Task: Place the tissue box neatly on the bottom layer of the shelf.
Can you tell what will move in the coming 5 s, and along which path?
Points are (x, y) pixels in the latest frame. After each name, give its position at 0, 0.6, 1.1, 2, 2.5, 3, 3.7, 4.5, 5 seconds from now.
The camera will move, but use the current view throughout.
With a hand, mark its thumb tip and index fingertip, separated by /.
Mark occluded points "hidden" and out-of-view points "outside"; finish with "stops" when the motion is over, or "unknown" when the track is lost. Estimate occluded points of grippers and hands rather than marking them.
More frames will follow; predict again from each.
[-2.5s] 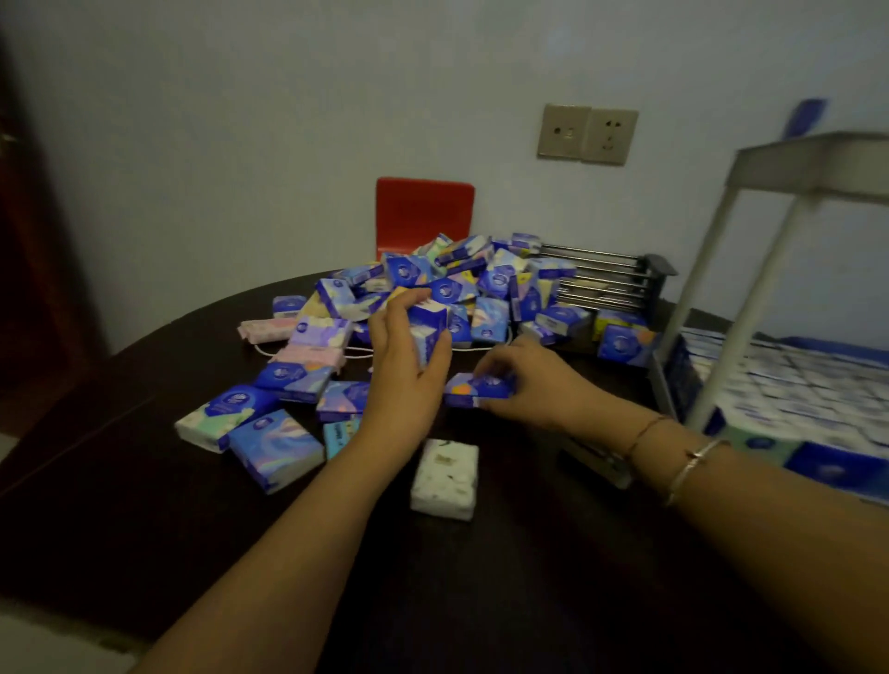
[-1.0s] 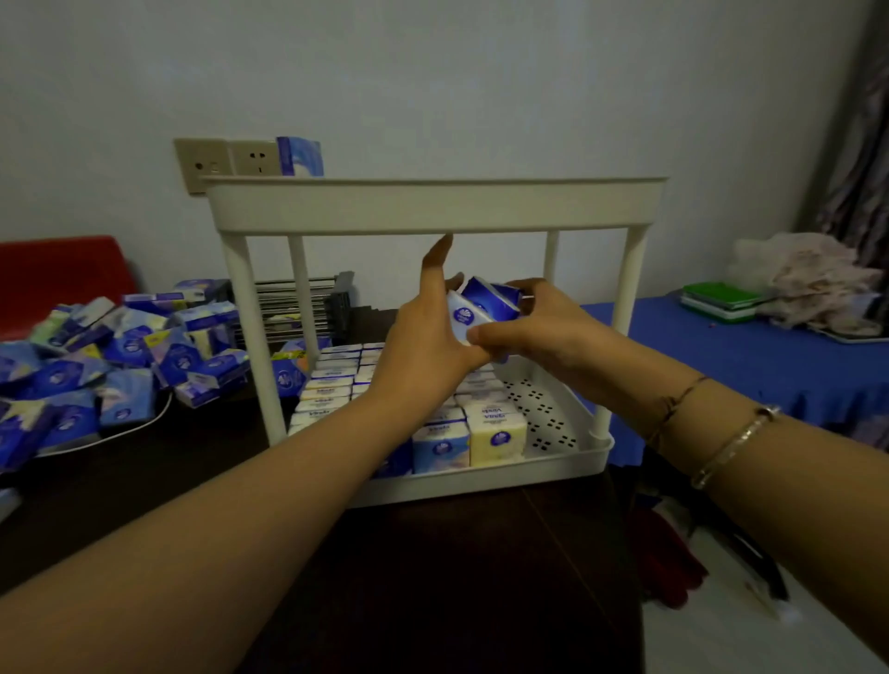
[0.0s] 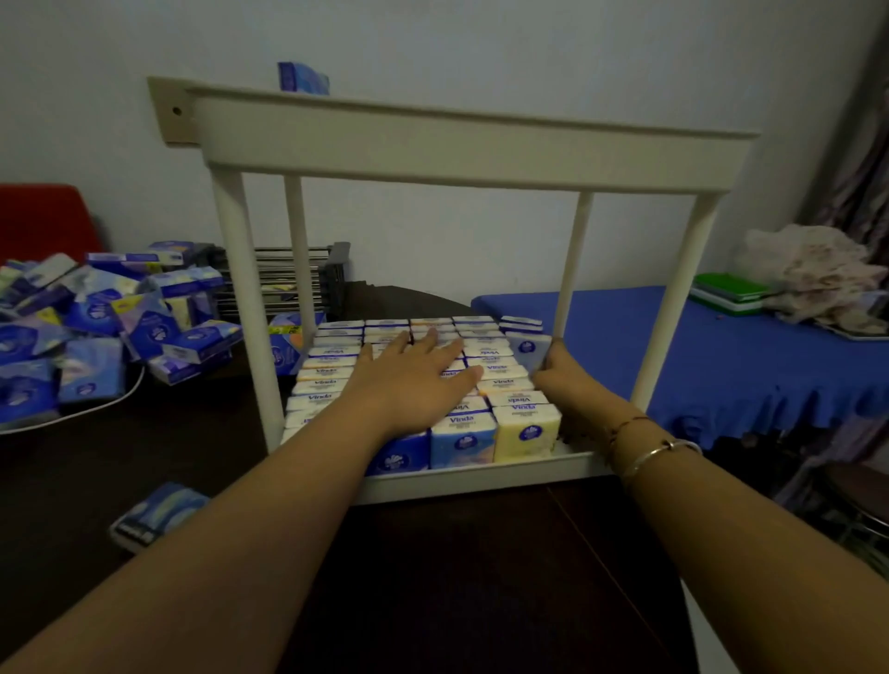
bunch of blue and purple tissue packs: outside outside outside outside outside outside hidden outside (480, 337)
left hand: (479, 366)/(464, 330) (480, 365)/(465, 330) (405, 326)/(415, 332) outside outside outside outside (124, 436)/(11, 302) (517, 387)/(467, 260)
right hand: (512, 376)/(522, 350) (522, 370)/(524, 356) (496, 354)/(485, 324) outside outside outside outside (157, 413)/(151, 370) (441, 341)/(481, 328)

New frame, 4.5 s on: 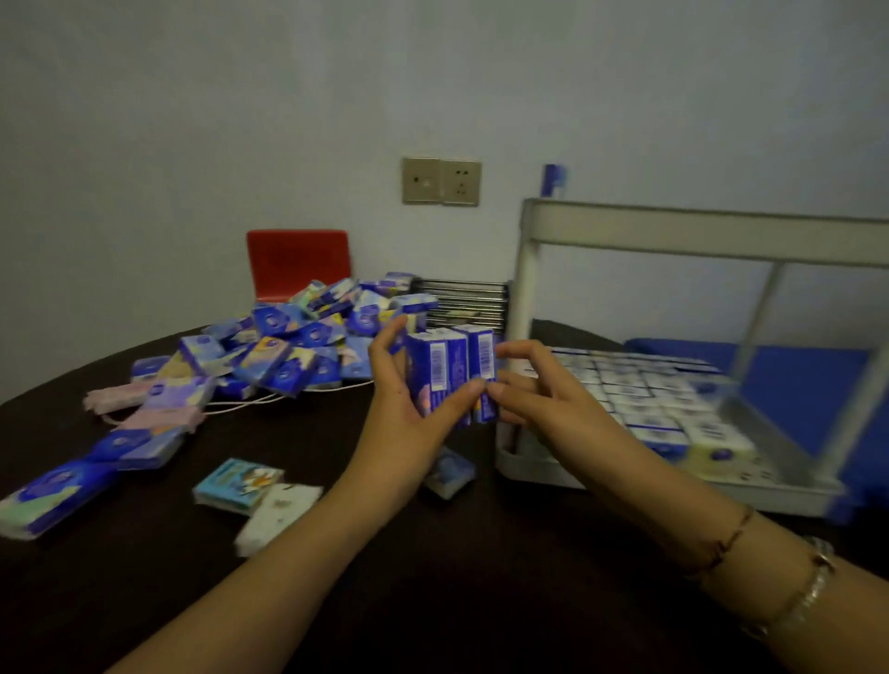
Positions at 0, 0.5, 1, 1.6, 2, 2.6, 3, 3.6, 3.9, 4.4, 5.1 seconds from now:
bunch of blue and purple tissue packs: (451, 372) (685, 364) (742, 368) (708, 400) stops
bunch of blue, green and lilac tissue packs: (53, 496) (53, 496) (53, 496) (53, 496) (53, 496) (53, 496) (53, 496) (91, 480) (62, 456) (85, 424) (102, 435)
left hand: (481, 392)/(417, 313) (717, 407)/(682, 310) (670, 457)/(638, 388) (669, 455)/(640, 385) (673, 453)/(642, 385) (467, 422)/(473, 410) (189, 433)/(198, 427) (106, 482)/(24, 462) (73, 433)/(15, 434) (84, 397)/(76, 394) (111, 408)/(85, 391)
right hand: (488, 383)/(481, 359) (663, 364)/(679, 361) (752, 401)/(739, 342) (717, 422)/(729, 379) (729, 420)/(741, 357) (518, 396)/(496, 349) (262, 429)/(248, 396) (119, 442)/(115, 415) (130, 468)/(123, 428) (113, 430)/(100, 414) (177, 395)/(176, 368)

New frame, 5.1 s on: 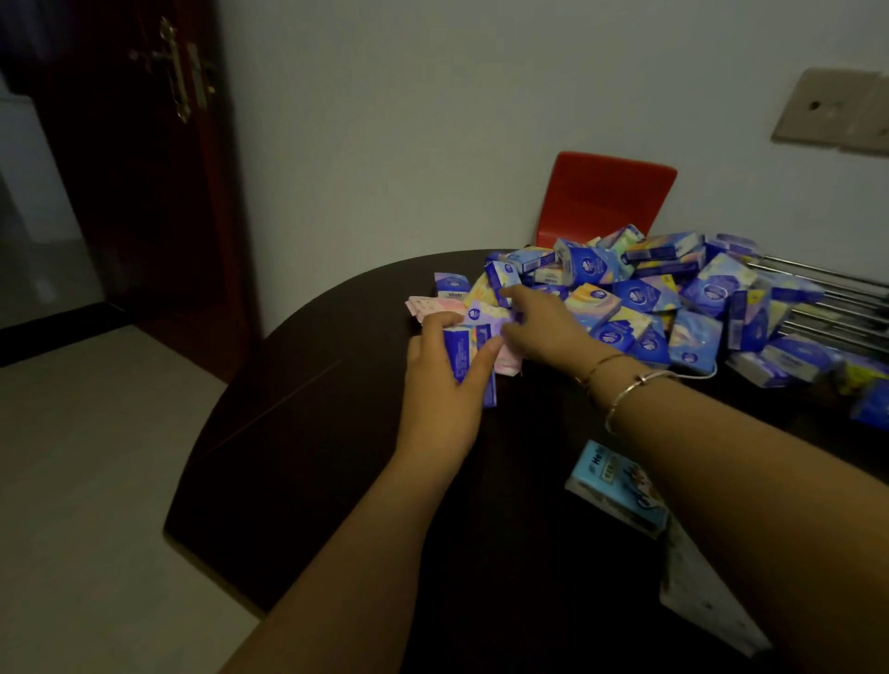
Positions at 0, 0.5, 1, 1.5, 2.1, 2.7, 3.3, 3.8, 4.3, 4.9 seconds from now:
bunch of blue, green and lilac tissue packs: (469, 359) (467, 356) outside hidden hidden outside outside outside stops
white patterned tissue pack: (708, 591) (708, 591) (708, 591) (708, 591) (708, 591) (708, 591) (708, 591) (708, 591) (708, 591) (708, 573)
left hand: (491, 334)/(461, 305) (498, 333)/(472, 310) outside unknown
right hand: (503, 327)/(500, 296) (553, 349)/(549, 313) outside unknown

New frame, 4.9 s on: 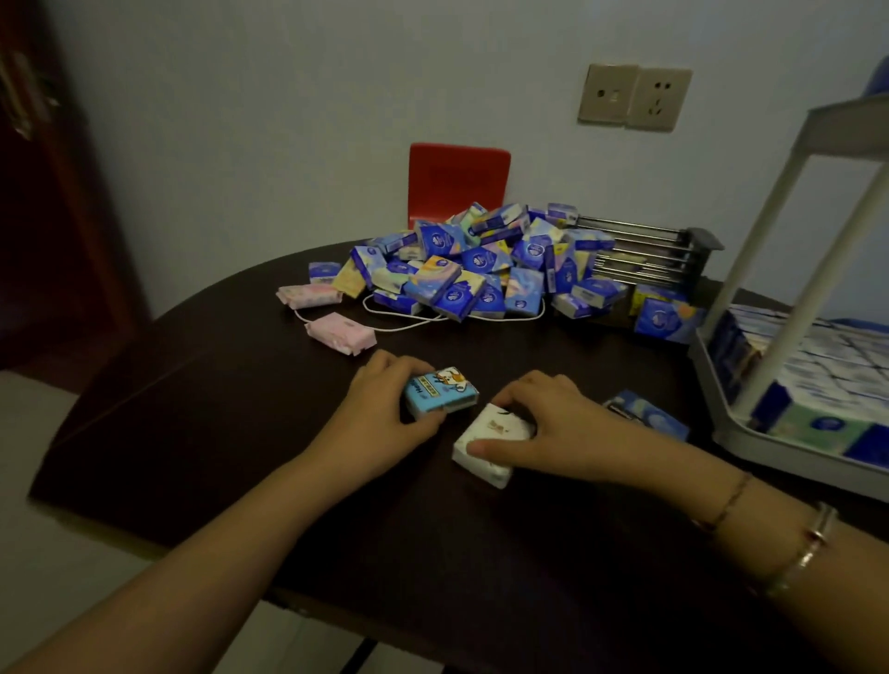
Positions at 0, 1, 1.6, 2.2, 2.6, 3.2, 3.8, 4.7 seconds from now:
light blue cartoon tissue pack: (440, 392) (709, 315) (731, 325) (728, 338) hidden hidden hidden hidden
white patterned tissue pack: (492, 443) (800, 292) (780, 296) (765, 297) (733, 300) (739, 330) (737, 340) hidden
dark blue tissue pack with black stripe: (649, 416) (649, 416) (649, 416) (649, 416) (649, 416) (649, 416) (649, 416) (667, 436)
left hand: (444, 412)/(440, 363) (728, 335)/(697, 278) (723, 333)/(726, 276) (724, 300)/(714, 267) (741, 318)/(733, 269) (741, 373)/(755, 314) (746, 367)/(753, 319) (642, 456)/(677, 414)
right hand: (470, 447)/(485, 411) (799, 279)/(819, 263) (797, 276)/(814, 273) (787, 274)/(790, 273) (814, 264)/(777, 281) (755, 308)/(745, 309) (755, 312)/(737, 310) (777, 354)/(754, 343)

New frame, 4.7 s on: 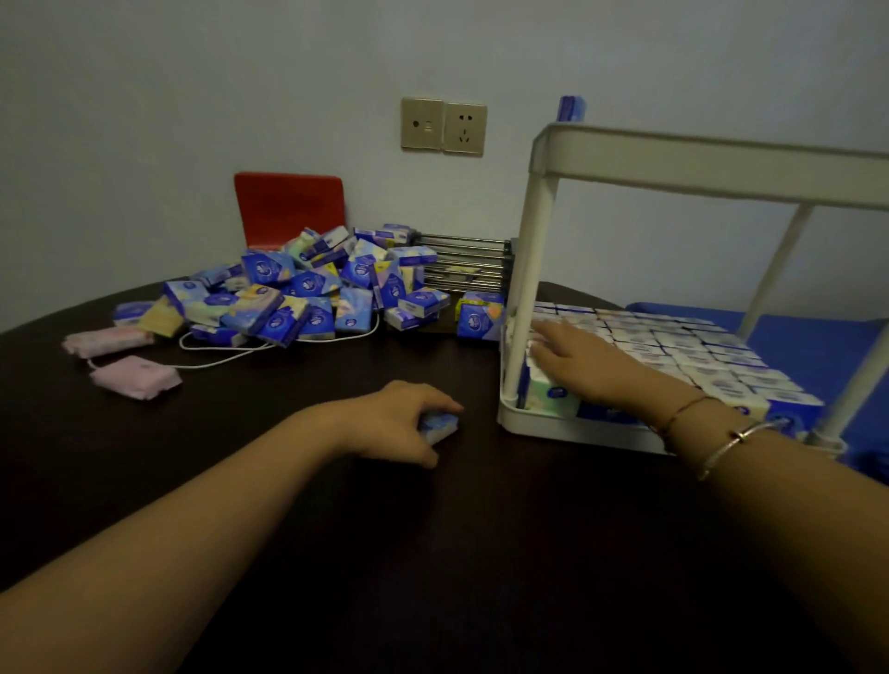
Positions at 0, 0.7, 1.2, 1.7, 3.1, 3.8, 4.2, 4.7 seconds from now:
dark blue tissue pack with black stripe: (438, 427) (508, 341) (530, 356) (532, 371) hidden hidden hidden hidden
blue and orange tissue pack: (251, 307) (251, 307) (251, 307) (251, 307) (241, 311) (251, 360) (503, 357) (727, 376)
blue and yellow tissue pack: (283, 320) (283, 320) (283, 320) (283, 320) hidden (287, 380) (565, 403) (822, 416)
left hand: (431, 449)/(466, 405) (500, 336)/(509, 309) (510, 328)/(522, 315) (518, 362)/(518, 347) (178, 351)/(190, 338) (247, 377)/(257, 338) (521, 375)/(518, 360) (720, 363)/(700, 376)
right hand: (528, 341)/(522, 334) (537, 344)/(527, 336) (540, 345)/(526, 330) (540, 346)/(528, 333) (237, 337)/(241, 287) (261, 378)/(271, 329) (573, 355)/(559, 378) (861, 423)/(825, 398)

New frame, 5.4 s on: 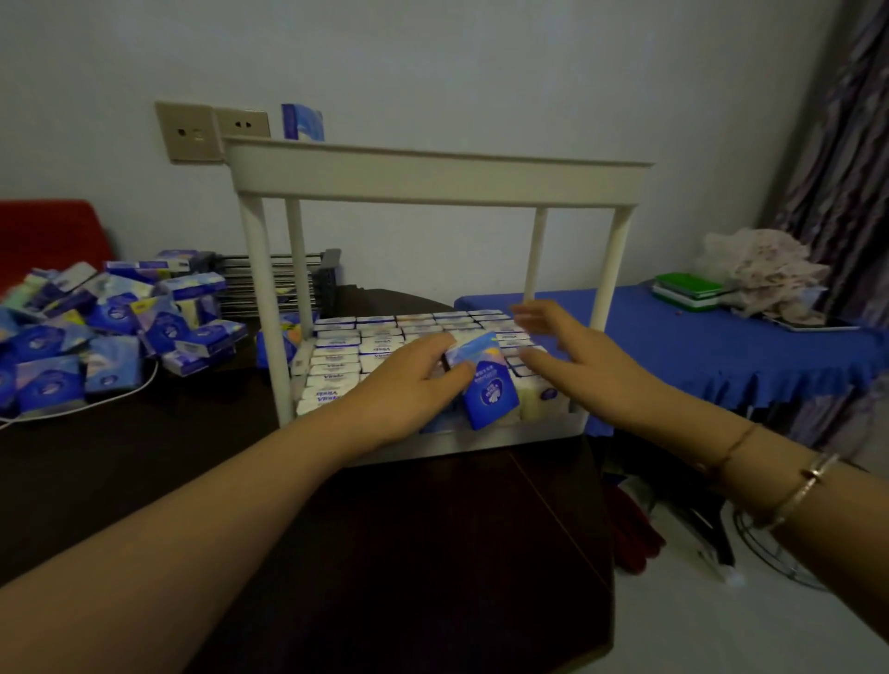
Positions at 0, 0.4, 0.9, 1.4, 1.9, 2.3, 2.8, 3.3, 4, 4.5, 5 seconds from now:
blue and orange tissue pack: (485, 378) (528, 272) hidden hidden hidden hidden hidden hidden hidden hidden hidden
green and blue tissue pack: hidden hidden hidden hidden hidden hidden outside outside (83, 365) (442, 319) (435, 330)
lilac floral tissue pack: hidden hidden hidden hidden outside outside outside outside (131, 413) (512, 301) hidden
left hand: (476, 351)/(473, 364) (451, 338)/(438, 319) (414, 353)/(404, 332) (403, 352)/(404, 331) (132, 444)/(165, 432) outside outside outside (150, 427)/(89, 354) (478, 361)/(447, 299) (457, 357)/(430, 313)
right hand: (512, 348)/(500, 305) (530, 281)/(542, 250) (529, 325)/(533, 297) (515, 321)/(532, 301) (224, 396)/(218, 400) outside outside outside (147, 409)/(146, 357) (530, 296)/(537, 280) (539, 315)/(539, 287)

